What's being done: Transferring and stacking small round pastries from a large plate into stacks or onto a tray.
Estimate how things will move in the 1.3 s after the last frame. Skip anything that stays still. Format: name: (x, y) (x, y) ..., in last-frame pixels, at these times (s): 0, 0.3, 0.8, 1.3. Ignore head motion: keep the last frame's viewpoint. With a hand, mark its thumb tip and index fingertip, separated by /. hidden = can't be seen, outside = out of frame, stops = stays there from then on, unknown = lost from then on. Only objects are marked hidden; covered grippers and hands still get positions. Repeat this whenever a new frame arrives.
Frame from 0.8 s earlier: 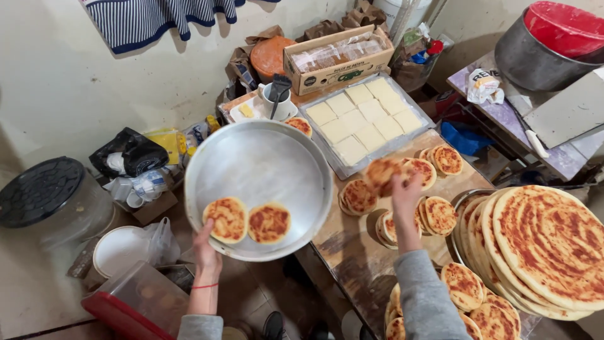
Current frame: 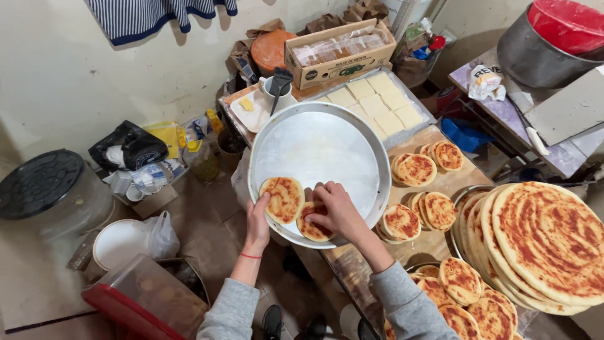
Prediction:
small round sauce-topped pastry: (316, 221) (323, 220) (329, 224) (336, 218)
right hand: (307, 219)/(313, 199) (315, 209)/(320, 200) (310, 218)/(320, 206) (319, 208)/(323, 206)

